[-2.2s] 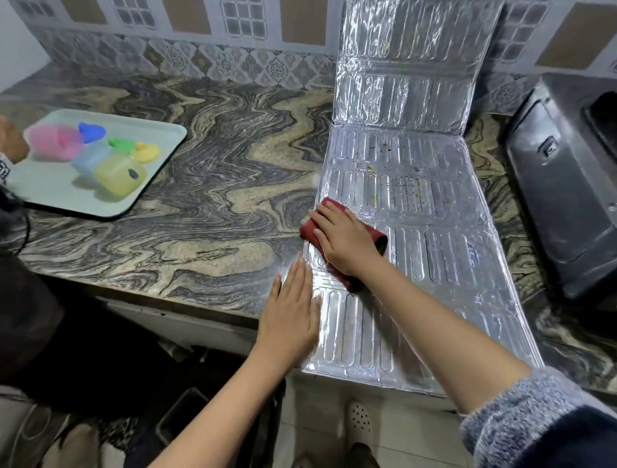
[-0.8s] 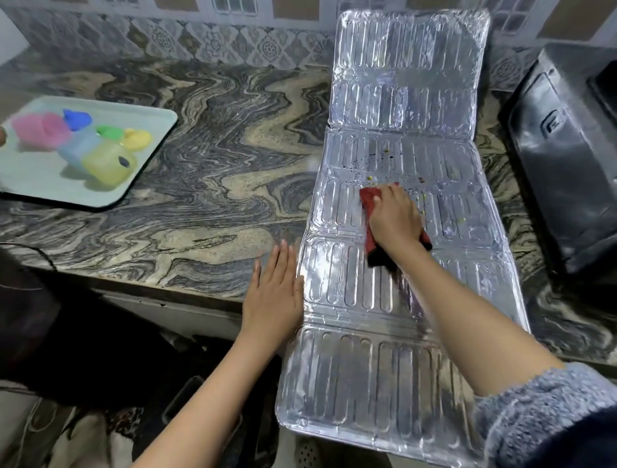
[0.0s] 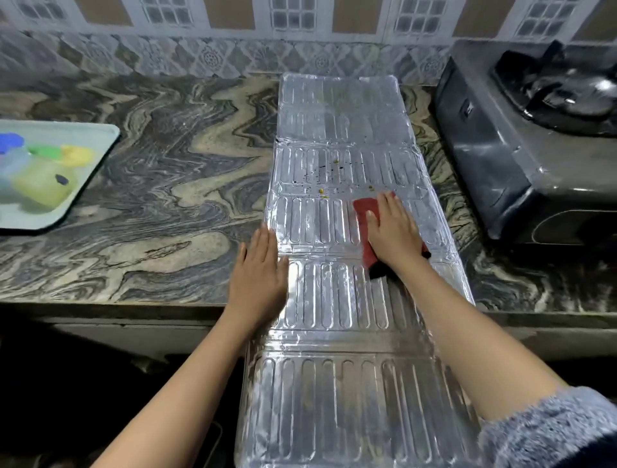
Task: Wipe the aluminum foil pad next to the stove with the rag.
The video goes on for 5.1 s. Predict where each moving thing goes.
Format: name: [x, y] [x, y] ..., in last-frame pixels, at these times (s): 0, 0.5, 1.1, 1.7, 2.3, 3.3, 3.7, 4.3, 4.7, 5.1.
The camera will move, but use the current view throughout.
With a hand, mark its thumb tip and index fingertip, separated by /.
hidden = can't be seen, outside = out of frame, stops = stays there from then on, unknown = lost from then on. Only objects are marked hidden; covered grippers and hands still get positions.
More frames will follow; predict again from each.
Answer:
red rag with black trim: [386, 236] [411, 244] [375, 233] [290, 228] [397, 229] [343, 223] [300, 201] [350, 199] [374, 197] [409, 178]
folding aluminum foil pad: [351, 193] [328, 212] [331, 211] [341, 216] [346, 229] [347, 235] stops
left hand: [285, 254]/[271, 224] [268, 297]/[251, 270] [270, 269]/[250, 238] [273, 280]/[253, 245] [270, 293]/[257, 270] [273, 261]/[255, 226] [272, 259]/[253, 226] [273, 184]/[262, 163] [280, 183]/[271, 162] [280, 181]/[272, 159]
right hand: [370, 210]/[381, 191] [407, 220]/[423, 203] [346, 207]/[355, 190] [262, 202]/[265, 191] [386, 198]/[397, 187] [319, 197]/[330, 182] [273, 180]/[273, 164] [320, 169]/[330, 153] [349, 175]/[352, 158] [395, 150]/[403, 141]

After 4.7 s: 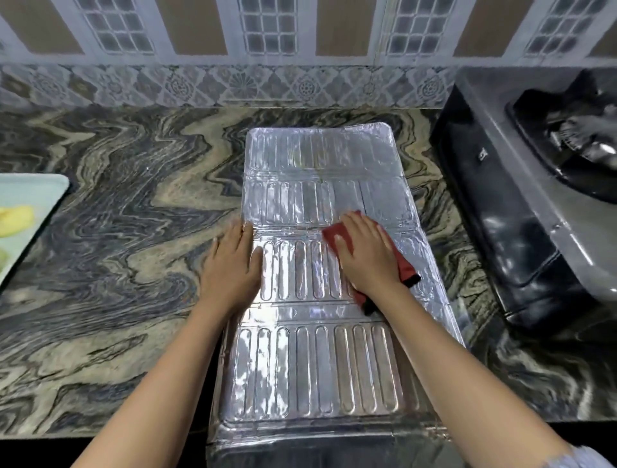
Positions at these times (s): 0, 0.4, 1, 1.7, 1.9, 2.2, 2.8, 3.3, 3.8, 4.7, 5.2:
red rag with black trim: [371, 259] [411, 228] [304, 206] [276, 199] [299, 201] [363, 207] [380, 202] [346, 176] [272, 162] [375, 173] [341, 192]
left hand: [259, 246]/[248, 219] [258, 246]/[249, 217] [258, 243]/[247, 216] [254, 243]/[240, 211] [254, 244]/[242, 214] [256, 244]/[242, 214] [253, 201]/[240, 180] [249, 200]/[238, 177] [248, 200]/[235, 172] [250, 201]/[242, 177] [249, 201]/[241, 178]
right hand: [341, 233]/[344, 210] [393, 197]/[402, 183] [273, 182]/[277, 167] [248, 179]/[248, 164] [276, 182]/[276, 166] [344, 184]/[344, 170] [360, 180]/[359, 167] [334, 151]/[344, 141] [249, 141]/[247, 130] [376, 156]/[392, 146] [329, 161]/[344, 145]

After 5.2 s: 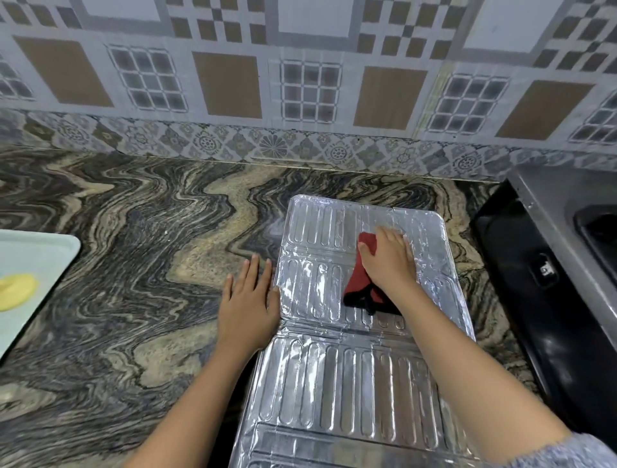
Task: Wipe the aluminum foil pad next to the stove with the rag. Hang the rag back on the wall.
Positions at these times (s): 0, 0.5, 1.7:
red rag with black trim: [374, 275] [369, 282] [468, 222]
left hand: [276, 286]/[267, 255] [275, 286]/[266, 256] [442, 205]/[449, 161]
right hand: [363, 242]/[378, 222] [363, 242]/[356, 243] [515, 123]/[506, 94]

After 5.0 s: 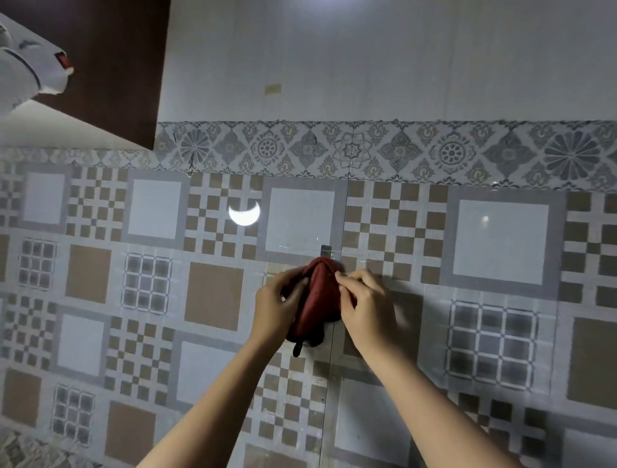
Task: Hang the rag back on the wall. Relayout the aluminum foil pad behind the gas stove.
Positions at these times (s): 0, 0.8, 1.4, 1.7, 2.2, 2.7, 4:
left hand: [306, 280]/[309, 264] [308, 278]/[295, 262] [133, 408]/[131, 352] unknown
right hand: [341, 287]/[336, 273] [347, 297]/[346, 273] [175, 400]/[186, 351] outside unknown

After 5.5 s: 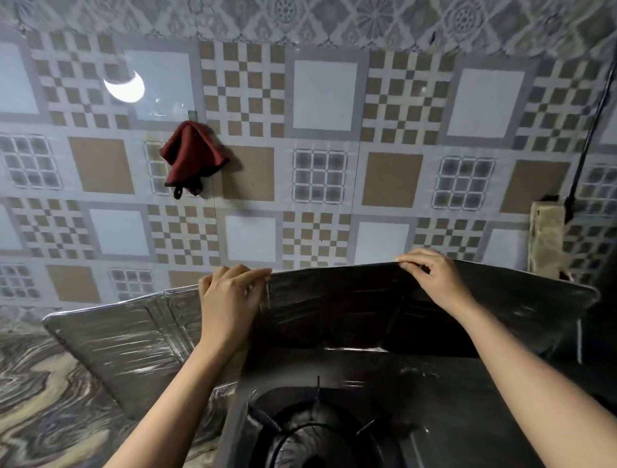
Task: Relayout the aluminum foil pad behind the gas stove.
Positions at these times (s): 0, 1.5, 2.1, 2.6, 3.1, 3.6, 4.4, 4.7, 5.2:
folding aluminum foil pad: [323, 311] [336, 316] [310, 323] [309, 313] [320, 309] [323, 306] [317, 307] [324, 304] [317, 305]
left hand: [265, 276]/[269, 268] [200, 312]/[215, 290] [187, 323]/[197, 292] [218, 328]/[220, 298] [239, 315]/[237, 285] [243, 304]/[243, 286] [222, 331]/[232, 311] [246, 283]/[238, 261] [340, 255]/[336, 237]
right hand: [401, 266]/[395, 261] [304, 274]/[287, 269] [257, 271]/[242, 258] [270, 273]/[246, 269] [286, 267]/[261, 262] [289, 267]/[268, 261] [285, 267]/[266, 265] [288, 260]/[277, 256] [389, 247]/[378, 242]

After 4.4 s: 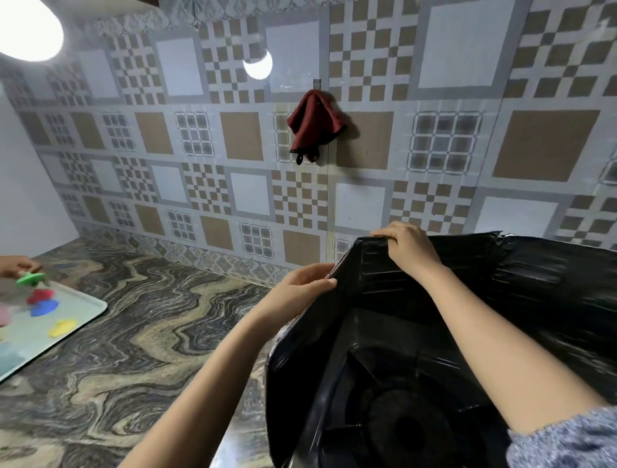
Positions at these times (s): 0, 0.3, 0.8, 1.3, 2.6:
folding aluminum foil pad: [424, 280] [434, 278] [429, 278] [416, 280] [457, 285]
left hand: [334, 283]/[342, 268] [359, 244]/[352, 224] [458, 229]/[455, 211] [479, 234]/[495, 227] [528, 242]/[545, 241]
right hand: [392, 236]/[373, 232] [397, 229]/[385, 224] [524, 227]/[509, 220] [581, 248]/[565, 232] outside

